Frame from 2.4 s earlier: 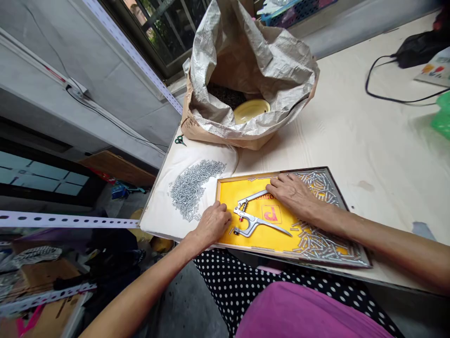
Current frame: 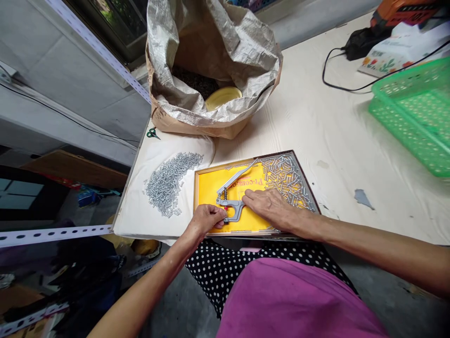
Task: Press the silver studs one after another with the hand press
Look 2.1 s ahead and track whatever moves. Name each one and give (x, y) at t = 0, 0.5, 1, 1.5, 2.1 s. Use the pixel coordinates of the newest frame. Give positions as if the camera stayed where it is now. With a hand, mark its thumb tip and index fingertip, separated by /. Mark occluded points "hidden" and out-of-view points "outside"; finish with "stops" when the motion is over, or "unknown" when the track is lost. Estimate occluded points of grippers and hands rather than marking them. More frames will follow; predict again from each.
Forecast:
silver hand press pliers: (233, 199) (233, 199) (234, 200) (236, 200) (244, 197)
left hand: (232, 212)/(225, 217) (234, 215)/(225, 218) (235, 216)/(224, 220) (234, 211)/(228, 201) (248, 203)/(243, 192)
right hand: (253, 204)/(249, 210) (251, 204)/(248, 207) (250, 207)/(241, 180) (248, 203)/(244, 188) (252, 193)/(251, 192)

